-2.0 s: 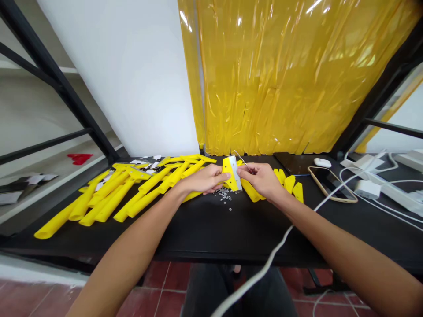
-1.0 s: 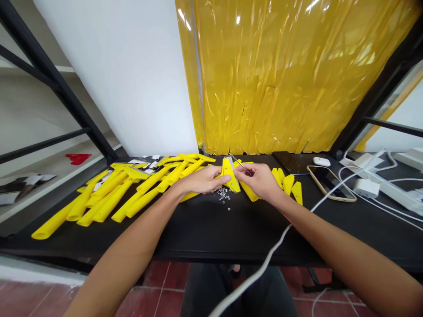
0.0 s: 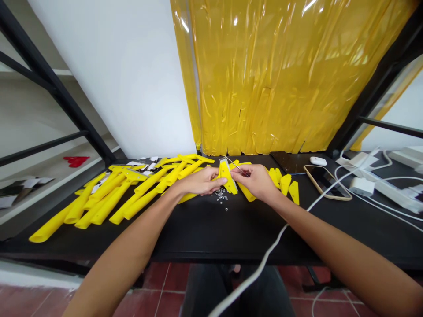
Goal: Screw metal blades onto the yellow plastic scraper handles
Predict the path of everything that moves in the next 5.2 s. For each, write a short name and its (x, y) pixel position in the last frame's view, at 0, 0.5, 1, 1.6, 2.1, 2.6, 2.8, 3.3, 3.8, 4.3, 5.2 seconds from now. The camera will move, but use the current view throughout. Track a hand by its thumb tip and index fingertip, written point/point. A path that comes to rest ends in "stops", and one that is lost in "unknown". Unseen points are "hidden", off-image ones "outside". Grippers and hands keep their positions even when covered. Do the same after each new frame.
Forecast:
yellow scraper with metal blade: (226, 178) (227, 176) (226, 177) (225, 179) (226, 176) (213, 165) (213, 166) (221, 174) (228, 179) (229, 180) (234, 181)
small screwdriver: (239, 170) (241, 168) (241, 169) (240, 172) (239, 173) (234, 182) (235, 188) (249, 165) (242, 173) (244, 166) (247, 163)
left hand: (231, 185)/(220, 188) (230, 182)/(219, 185) (230, 182)/(217, 189) (229, 177)/(218, 189) (232, 179)/(219, 189) (219, 168)/(209, 176) (218, 168)/(208, 176) (225, 175)/(215, 185) (236, 183)/(222, 196) (235, 183)/(224, 196) (227, 182)/(236, 167)
right hand: (231, 175)/(230, 176) (232, 174)/(231, 174) (229, 175)/(231, 177) (229, 177)/(230, 178) (226, 179)/(233, 182) (231, 185)/(231, 187) (233, 192)/(235, 193) (234, 175)/(235, 177) (232, 176)/(232, 178) (228, 176)/(235, 171) (232, 169)/(240, 174)

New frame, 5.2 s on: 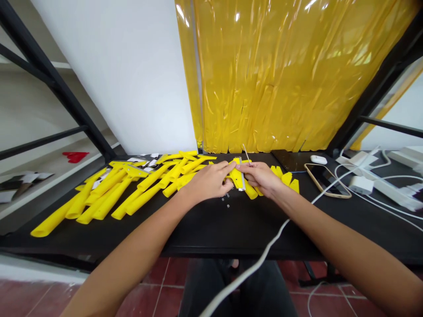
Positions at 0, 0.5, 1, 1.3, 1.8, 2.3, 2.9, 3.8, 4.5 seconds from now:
yellow scraper with metal blade: (235, 178) (212, 159) (212, 158) (213, 159) (219, 162) (220, 162) (220, 164) (207, 156) (211, 156)
small screwdriver: (249, 160) (229, 192) (226, 193) (235, 179) (250, 159) (247, 163) (246, 163) (236, 163) (241, 163)
left hand: (229, 180)/(238, 165) (218, 163)/(211, 167) (222, 164)/(216, 168) (224, 165)/(219, 168) (232, 168)/(226, 174) (232, 168)/(225, 175) (234, 170)/(226, 176) (219, 157)/(212, 163) (218, 161)/(210, 166)
right hand: (234, 167)/(242, 171) (226, 192)/(224, 194) (227, 194)/(225, 196) (229, 181)/(226, 182) (235, 164)/(234, 164) (233, 167)/(232, 167) (233, 167)/(235, 165) (239, 167)/(229, 163) (239, 166)/(239, 163)

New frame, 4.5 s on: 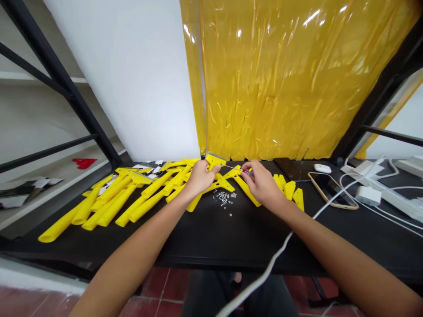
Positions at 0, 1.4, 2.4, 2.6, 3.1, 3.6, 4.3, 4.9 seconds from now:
small screwdriver: (243, 171) (241, 170) (243, 172) (244, 171) (241, 172) (241, 171) (235, 193) (235, 194)
left hand: (220, 169)/(212, 174) (222, 165)/(220, 174) (224, 167)/(220, 176) (223, 166)/(219, 175) (225, 167)/(221, 173) (225, 167)/(222, 172) (225, 166)/(217, 169) (215, 166)/(217, 165)
right hand: (241, 174)/(241, 171) (241, 173)/(244, 172) (243, 171)/(244, 176) (241, 172)/(243, 171) (243, 173)/(241, 178) (241, 172)/(242, 179) (234, 196)/(236, 196) (235, 196)/(236, 198)

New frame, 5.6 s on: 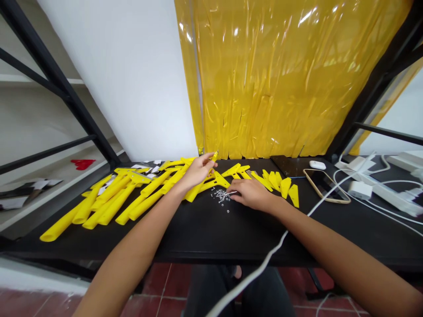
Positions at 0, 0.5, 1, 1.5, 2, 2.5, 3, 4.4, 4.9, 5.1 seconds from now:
yellow scraper with metal blade: (211, 160) (217, 162) (220, 163) (222, 164) (229, 166) (232, 166) (229, 167) (215, 161) (217, 159) (218, 160)
small screwdriver: (232, 193) (232, 192) (231, 191) (231, 191) (243, 177) (241, 173) (239, 166) (224, 189) stops
left hand: (215, 162)/(217, 153) (218, 165)/(220, 156) (219, 167)/(223, 157) (219, 169)/(223, 157) (225, 176)/(232, 163) (227, 178)/(235, 167) (227, 175)/(236, 168) (218, 163)/(218, 156) stops
right hand: (232, 196)/(229, 195) (230, 195)/(233, 198) (229, 195)/(232, 197) (229, 194)/(228, 195) (236, 176)/(233, 176) (234, 176)/(235, 174) (235, 169)/(238, 171) (226, 190)/(229, 194) stops

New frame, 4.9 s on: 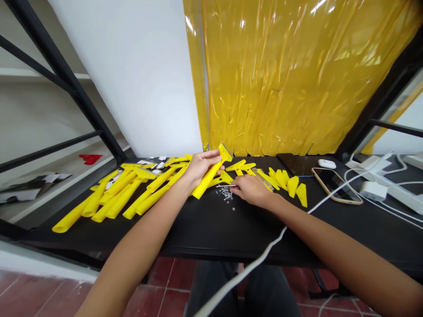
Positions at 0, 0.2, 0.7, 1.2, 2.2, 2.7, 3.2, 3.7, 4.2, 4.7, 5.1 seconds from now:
yellow scraper with metal blade: (223, 156) (224, 156) (225, 157) (223, 156) (224, 156) (237, 165) (240, 167) (239, 166) (227, 158) (225, 158) (224, 157)
small screwdriver: (231, 186) (231, 186) (230, 186) (230, 188) (229, 188) (249, 160) (250, 162) (250, 163) (244, 161) stops
left hand: (222, 159)/(222, 152) (223, 160)/(224, 153) (223, 161)/(224, 154) (223, 159)/(223, 152) (222, 160)/(223, 152) (236, 169)/(241, 162) (239, 171)/(241, 163) (238, 171)/(240, 163) (226, 161)/(226, 153) stops
right hand: (233, 189)/(236, 193) (231, 189)/(234, 192) (233, 188)/(235, 193) (229, 192)/(228, 192) (231, 188)/(232, 193) (242, 164)/(241, 164) (243, 165)/(243, 164) (243, 164)/(245, 161) (247, 165)/(239, 162) (247, 165)/(239, 162) (248, 164)/(247, 170)

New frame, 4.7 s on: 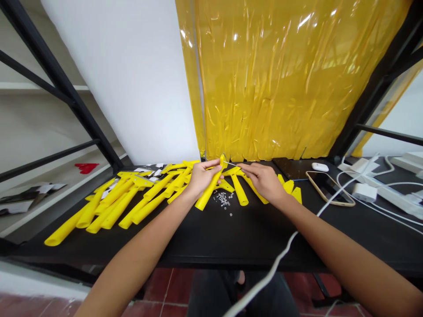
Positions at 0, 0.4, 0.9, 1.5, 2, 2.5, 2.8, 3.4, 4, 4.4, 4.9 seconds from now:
yellow scraper with metal blade: (221, 165) (220, 164) (223, 166) (221, 164) (221, 163) (221, 165) (220, 166) (224, 167) (226, 167) (223, 164) (145, 157)
small screwdriver: (241, 168) (241, 169) (243, 167) (241, 169) (240, 169) (242, 169) (242, 170) (242, 170) (246, 172) (240, 171) (275, 157)
left hand: (223, 168)/(222, 159) (223, 166)/(221, 159) (225, 168)/(223, 160) (223, 168)/(222, 160) (222, 165)/(221, 158) (222, 168)/(221, 161) (222, 169)/(223, 163) (225, 168)/(225, 161) (227, 169)/(228, 160) (227, 167)/(225, 158) (147, 161)/(148, 156)
right hand: (243, 171)/(235, 168) (244, 170)/(243, 175) (244, 167)/(246, 172) (244, 168)/(245, 177) (241, 171)/(242, 175) (243, 169)/(245, 172) (242, 171)/(245, 173) (244, 171)/(243, 178) (242, 170)/(241, 176) (240, 169)/(243, 178) (266, 158)/(274, 166)

